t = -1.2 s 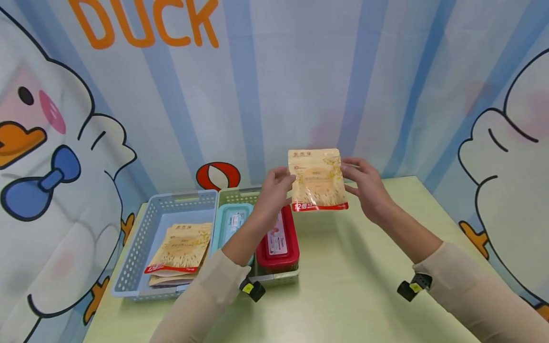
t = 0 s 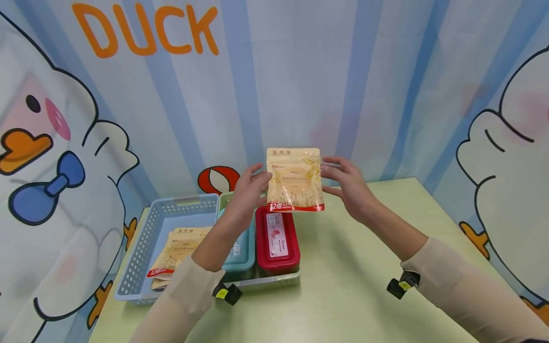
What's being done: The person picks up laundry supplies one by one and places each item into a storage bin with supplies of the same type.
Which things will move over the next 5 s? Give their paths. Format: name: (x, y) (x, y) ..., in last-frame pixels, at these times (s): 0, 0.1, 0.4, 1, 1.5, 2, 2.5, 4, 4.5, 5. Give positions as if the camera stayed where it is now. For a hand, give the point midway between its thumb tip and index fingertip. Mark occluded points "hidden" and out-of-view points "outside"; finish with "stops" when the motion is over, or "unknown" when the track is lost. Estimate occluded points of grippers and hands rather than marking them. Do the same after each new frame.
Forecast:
yellow pouch with red stripe: (294, 179) (292, 178) (286, 177) (268, 177) (253, 175) (238, 173) (223, 171) (192, 192) (189, 209) (186, 223)
left hand: (267, 169) (264, 168) (258, 166) (241, 167) (229, 165) (212, 162) (197, 159) (175, 174) (175, 188) (175, 203)
right hand: (318, 164) (316, 163) (312, 162) (296, 163) (283, 162) (268, 159) (255, 157) (220, 176) (218, 190) (213, 202)

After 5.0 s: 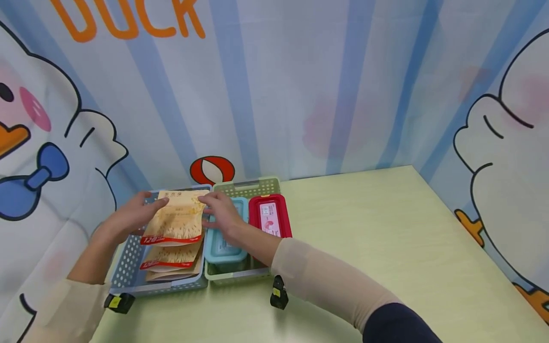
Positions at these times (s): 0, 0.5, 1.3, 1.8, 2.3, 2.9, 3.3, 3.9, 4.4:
yellow pouch with red stripe: (177, 216) (172, 228) (171, 246) stops
left hand: (166, 196) (167, 203) (173, 220) (175, 222) (174, 222) (175, 215) (185, 205) (203, 193) (208, 183)
right hand: (205, 194) (187, 206) (174, 224) (182, 221) (177, 225) (185, 217) (203, 208) (225, 204) (242, 199)

